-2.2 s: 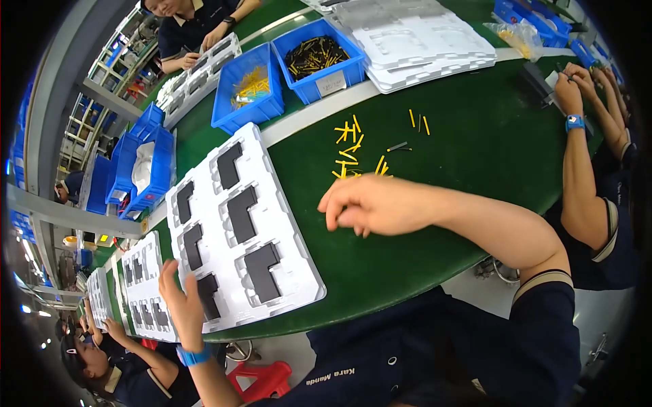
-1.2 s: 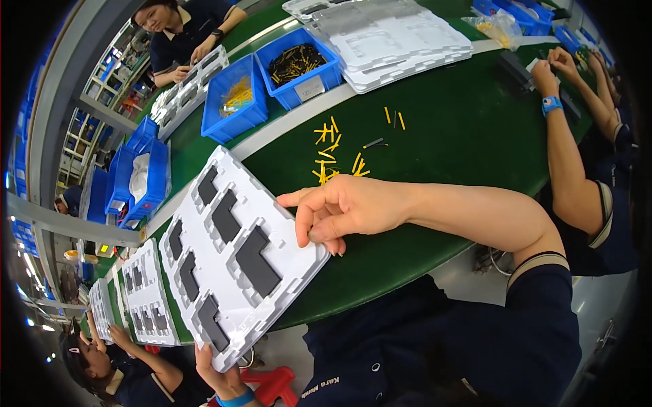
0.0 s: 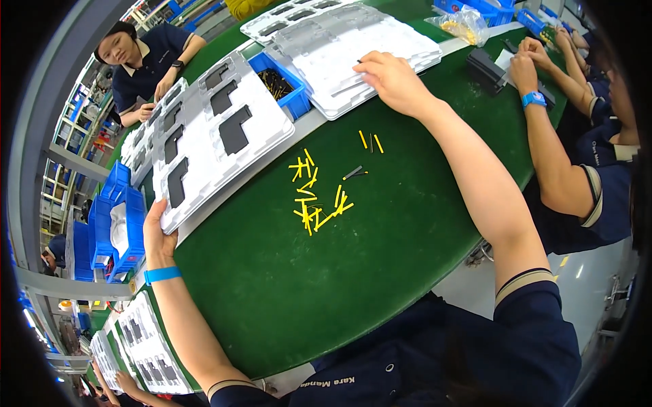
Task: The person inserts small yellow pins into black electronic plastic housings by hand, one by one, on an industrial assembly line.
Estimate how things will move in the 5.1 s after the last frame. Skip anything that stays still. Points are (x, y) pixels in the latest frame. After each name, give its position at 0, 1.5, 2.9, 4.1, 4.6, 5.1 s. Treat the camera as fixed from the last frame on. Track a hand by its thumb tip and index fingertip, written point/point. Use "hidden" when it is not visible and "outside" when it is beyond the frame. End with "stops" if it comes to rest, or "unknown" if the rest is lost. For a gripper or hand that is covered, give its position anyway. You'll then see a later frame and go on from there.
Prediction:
empty white plastic tray: (351, 49) (351, 49) (361, 21) (216, 308) (211, 304) (211, 304)
handful of yellow and black pins: hidden (321, 85) (371, 154) (365, 157) stops
left hand: (159, 200)/(164, 192) (151, 187)/(163, 183) (328, 54)/(322, 46) (234, 393)/(213, 383) (104, 388)/(80, 359) unknown
right hand: (369, 74)/(360, 68) (334, 88)/(330, 84) (358, 135)/(349, 133) (354, 119)/(349, 117) (352, 124)/(347, 122) (342, 133)/(338, 130)

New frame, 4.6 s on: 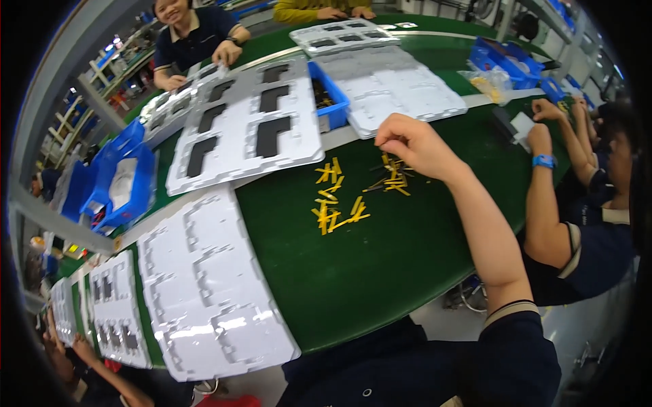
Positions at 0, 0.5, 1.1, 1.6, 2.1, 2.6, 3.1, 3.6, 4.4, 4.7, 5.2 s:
stack of black plastic housings: (503, 124) (503, 124) (503, 124) (503, 124) (506, 127) (493, 137) (429, 257) (335, 305) (343, 294) stops
single black plastic housing: hidden hidden hidden hidden hidden hidden hidden hidden hidden (322, 282) (308, 203)
single small yellow pin: hidden hidden hidden hidden hidden hidden hidden hidden (327, 230) (332, 201) (340, 156)
right hand: (386, 146)/(383, 143) (376, 151)/(373, 148) (473, 104)/(470, 93) (507, 119)/(508, 121) (520, 123)/(525, 126) (497, 131)/(497, 135) (440, 230)/(441, 235) (356, 277)/(357, 276) (318, 222)/(321, 221) (321, 217)/(324, 215) (343, 159)/(338, 142)

